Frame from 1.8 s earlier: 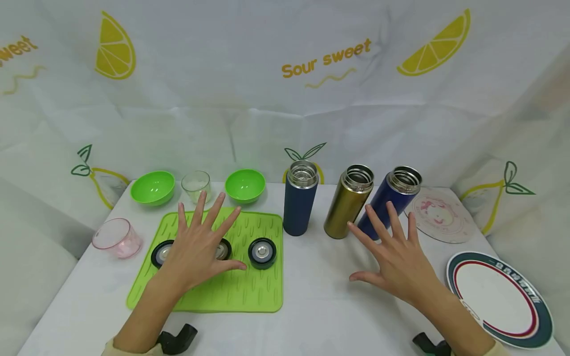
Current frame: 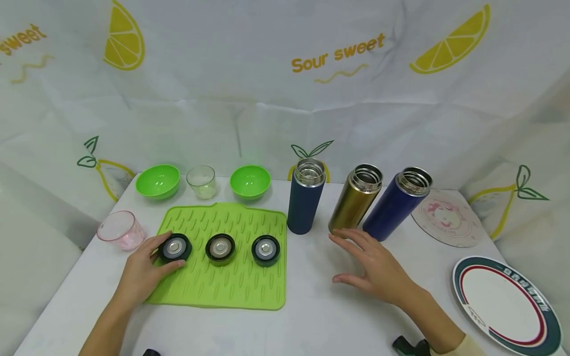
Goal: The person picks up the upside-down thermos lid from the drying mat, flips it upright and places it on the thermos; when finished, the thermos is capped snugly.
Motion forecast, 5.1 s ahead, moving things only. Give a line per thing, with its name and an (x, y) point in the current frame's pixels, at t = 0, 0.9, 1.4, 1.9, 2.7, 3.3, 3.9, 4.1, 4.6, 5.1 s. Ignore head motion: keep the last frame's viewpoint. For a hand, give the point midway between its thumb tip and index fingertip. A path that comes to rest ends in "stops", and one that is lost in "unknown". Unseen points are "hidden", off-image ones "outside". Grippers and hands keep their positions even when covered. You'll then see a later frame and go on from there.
navy thermos lid: (175, 248) (246, 223) (293, 233) (304, 236) (310, 235) (309, 230) (313, 232) (314, 231) (305, 234) (282, 230)
left hand: (184, 247) (256, 225) (303, 235) (314, 239) (308, 230) (310, 232) (316, 236) (316, 234) (311, 244) (293, 239)
right hand: (337, 259) (323, 245) (320, 237) (322, 242) (327, 240) (335, 235) (331, 234) (331, 237) (325, 243) (330, 216)

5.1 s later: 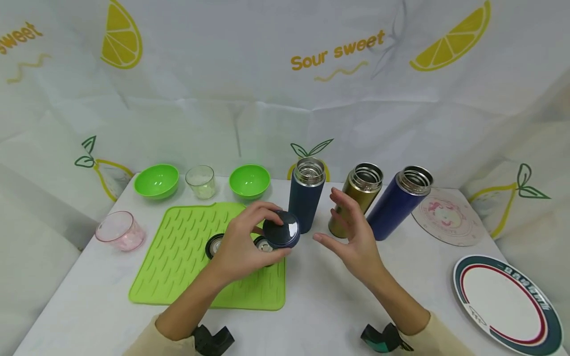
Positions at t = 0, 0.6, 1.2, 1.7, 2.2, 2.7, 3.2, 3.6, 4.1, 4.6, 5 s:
navy thermos lid: (281, 230) (272, 230) (256, 199) (265, 174) (270, 173) (271, 178) (274, 180) (274, 180) (265, 185) stops
navy thermos body: (305, 198) (305, 198) (298, 198) (295, 203) (294, 204) (295, 207) (296, 207) (296, 207) (291, 209) stops
left hand: (293, 239) (282, 237) (265, 206) (271, 178) (279, 178) (280, 182) (282, 186) (284, 182) (278, 185) stops
right hand: (331, 216) (316, 200) (308, 196) (302, 201) (301, 202) (300, 203) (301, 204) (300, 204) (295, 207) stops

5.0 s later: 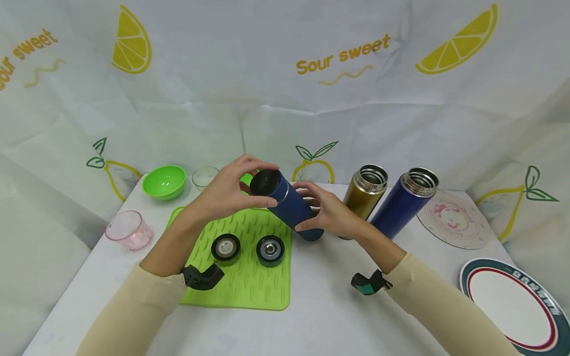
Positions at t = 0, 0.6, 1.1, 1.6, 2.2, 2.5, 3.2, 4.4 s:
left hand: (281, 186) (281, 190) (284, 188) (283, 185) (285, 183) (283, 186) (284, 184) (285, 199)

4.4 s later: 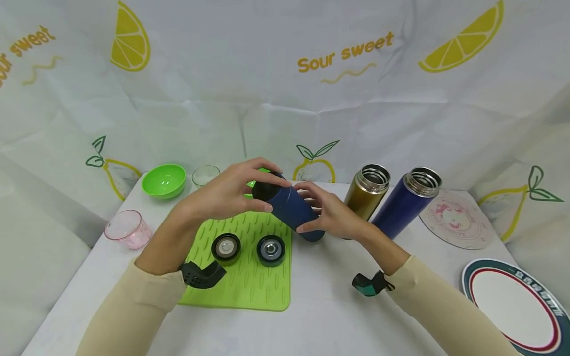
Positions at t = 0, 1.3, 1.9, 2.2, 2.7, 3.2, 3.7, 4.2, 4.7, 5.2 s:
navy thermos lid: (271, 190) (306, 171) (317, 169) stops
gold thermos lid: (226, 248) (226, 248) (226, 248) (226, 248) (227, 248) (240, 230) (292, 226) (315, 222) (319, 223) (316, 218)
navy thermos body: (297, 212) (305, 202) (312, 200) (315, 196) stops
left hand: (286, 199) (254, 199) (239, 231) (237, 242) (235, 249) (250, 234) (295, 228) (318, 224) (317, 216) (316, 220)
right hand: (300, 210) (314, 199) (319, 200) (319, 200) (319, 201) (336, 217) (338, 221) (334, 225) (334, 229) (335, 218)

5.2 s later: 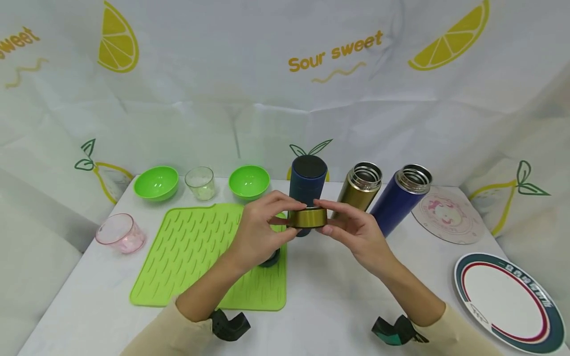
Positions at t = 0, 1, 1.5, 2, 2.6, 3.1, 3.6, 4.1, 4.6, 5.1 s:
gold thermos lid: (307, 218) (302, 225) (297, 232) (297, 233) (298, 220) (307, 213) (312, 223) (305, 227) stops
gold thermos body: (358, 194) (358, 194) (358, 194) (353, 200) (347, 222) (342, 233) (341, 241) stops
left hand: (309, 220) (311, 236) (305, 243) (305, 244) (304, 231) (312, 222) (314, 232) (322, 228) stops
right hand: (328, 216) (336, 225) (374, 191) (367, 199) (358, 220) (348, 234) (344, 239) (340, 241) stops

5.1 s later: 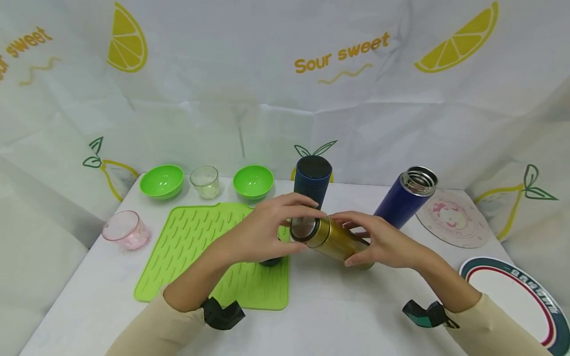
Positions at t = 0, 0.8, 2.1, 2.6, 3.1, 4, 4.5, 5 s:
gold thermos lid: (309, 230) (307, 228) (344, 201) (355, 177) (362, 174) stops
royal blue thermos lid: (271, 261) (271, 261) (271, 261) (271, 261) (271, 261) (260, 245) (275, 236) (299, 233)
gold thermos body: (342, 244) (341, 243) (346, 231) (345, 211) (346, 207) stops
left hand: (325, 228) (327, 236) (292, 223) (272, 240) (274, 251) (275, 249) (291, 242) (316, 236)
right hand: (343, 241) (342, 244) (355, 224) (355, 206) (358, 201) (364, 208) (357, 229) (326, 240)

